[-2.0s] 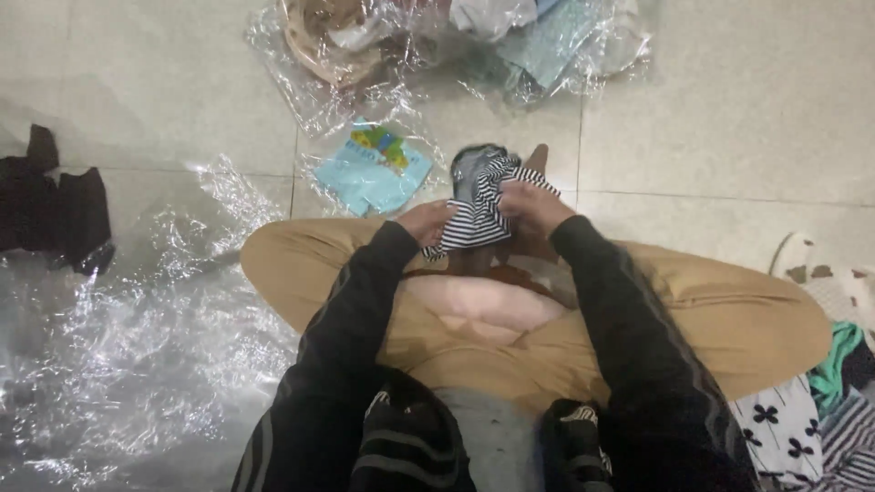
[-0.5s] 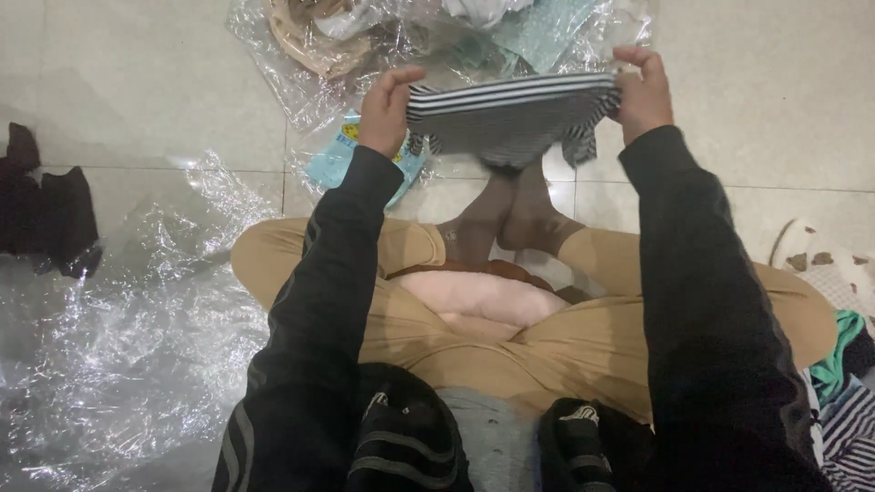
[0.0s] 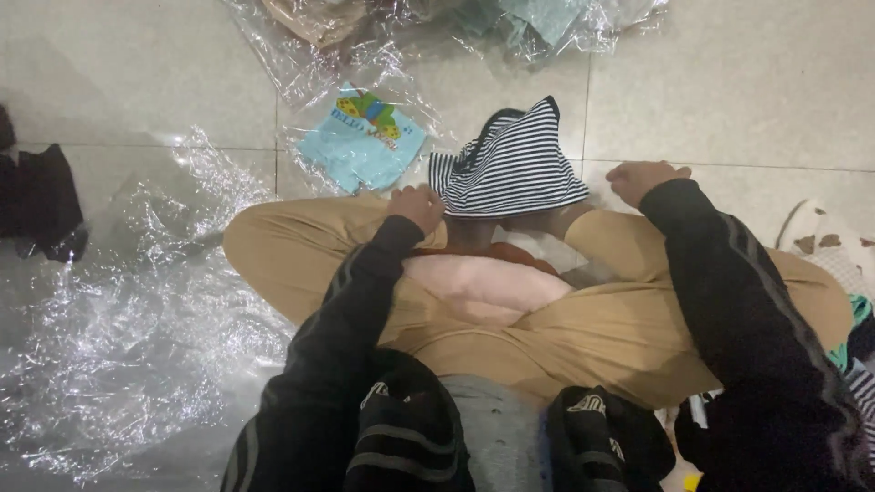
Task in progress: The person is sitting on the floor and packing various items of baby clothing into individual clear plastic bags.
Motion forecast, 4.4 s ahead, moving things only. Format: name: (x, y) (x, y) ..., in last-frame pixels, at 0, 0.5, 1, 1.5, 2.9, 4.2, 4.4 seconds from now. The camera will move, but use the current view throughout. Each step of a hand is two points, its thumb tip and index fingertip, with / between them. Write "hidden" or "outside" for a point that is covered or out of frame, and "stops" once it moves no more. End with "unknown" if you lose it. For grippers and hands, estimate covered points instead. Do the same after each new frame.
black and white striped baby garment: (511, 167) (512, 171) (491, 162) (485, 160) (596, 169) (532, 187) (532, 188)
left hand: (438, 210)/(433, 209) (455, 224)/(452, 209) (471, 221)/(472, 212) (475, 222)/(472, 218) (552, 191)/(554, 124) (285, 296)/(257, 303) (277, 300)/(265, 303)
right hand: (610, 183)/(612, 179) (567, 185)/(588, 187) (515, 173)/(522, 162) (501, 220)/(498, 196) (612, 102)/(596, 82) (471, 192)/(454, 177) (466, 195)/(451, 187)

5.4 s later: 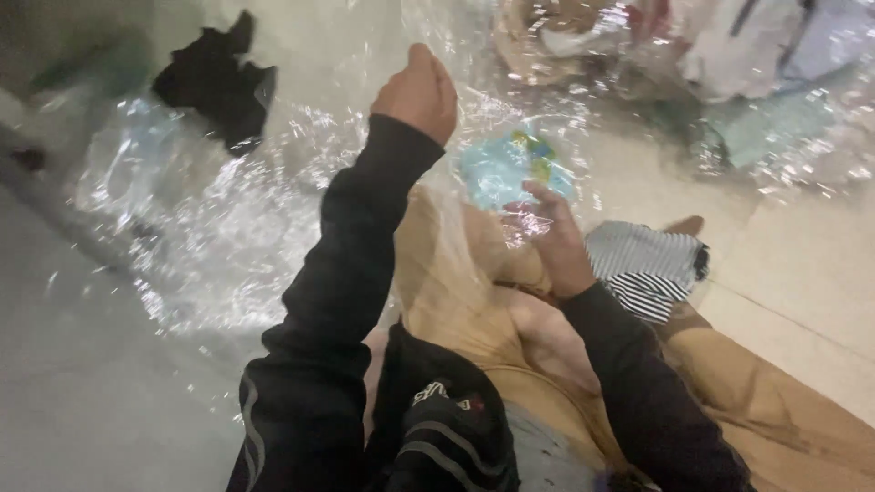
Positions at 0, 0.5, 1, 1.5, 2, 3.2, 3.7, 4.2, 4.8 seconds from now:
black and white striped baby garment: (645, 268) (645, 268) (645, 268) (650, 254) (655, 243) (697, 261) (667, 217) (651, 200) (672, 200)
clear plastic bag: (485, 178) (622, 211) (634, 201) (665, 205) (649, 216) (666, 222) (674, 212) (676, 208) (688, 215)
left hand: (440, 85)/(429, 81) (593, 134)/(584, 119) (665, 232)/(667, 210) (672, 183)/(702, 155) (651, 227)/(677, 201) (718, 249)/(743, 209) (758, 299)/(789, 265) (611, 294)/(624, 250) (628, 270)/(624, 242)
right hand: (531, 242)/(527, 188) (694, 234)/(683, 210) (724, 234)/(698, 218) (641, 297)/(656, 232) (713, 237)/(715, 242) (701, 276)/(694, 281) (667, 312)/(670, 296) (821, 221)/(827, 227) (807, 209)/(796, 191)

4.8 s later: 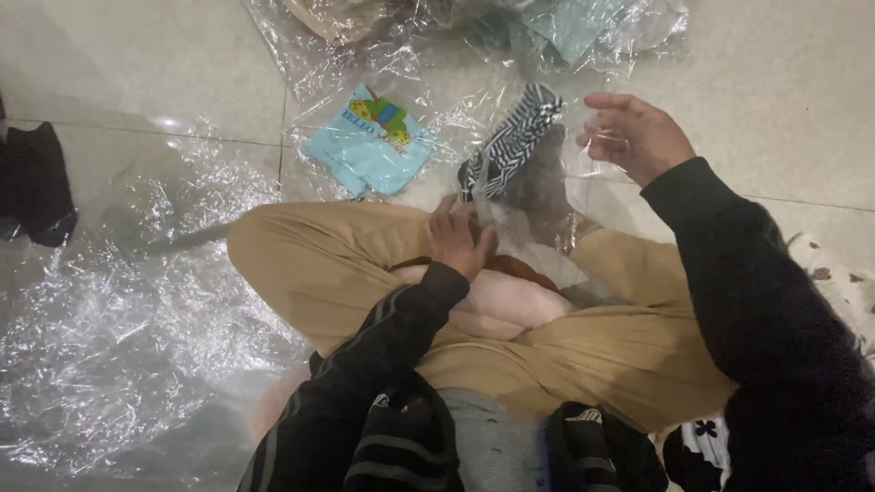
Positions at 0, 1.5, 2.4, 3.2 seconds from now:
black and white striped baby garment: (511, 141) (515, 162) (522, 162) (506, 195)
clear plastic bag: (520, 157) (517, 167) (528, 177) (513, 204)
left hand: (491, 231)/(474, 207) (428, 186)/(424, 192) (495, 182)/(491, 145) (471, 181)/(456, 201)
right hand: (604, 121)/(592, 104) (609, 197)/(612, 213) (503, 197)/(504, 163) (557, 165)/(580, 161)

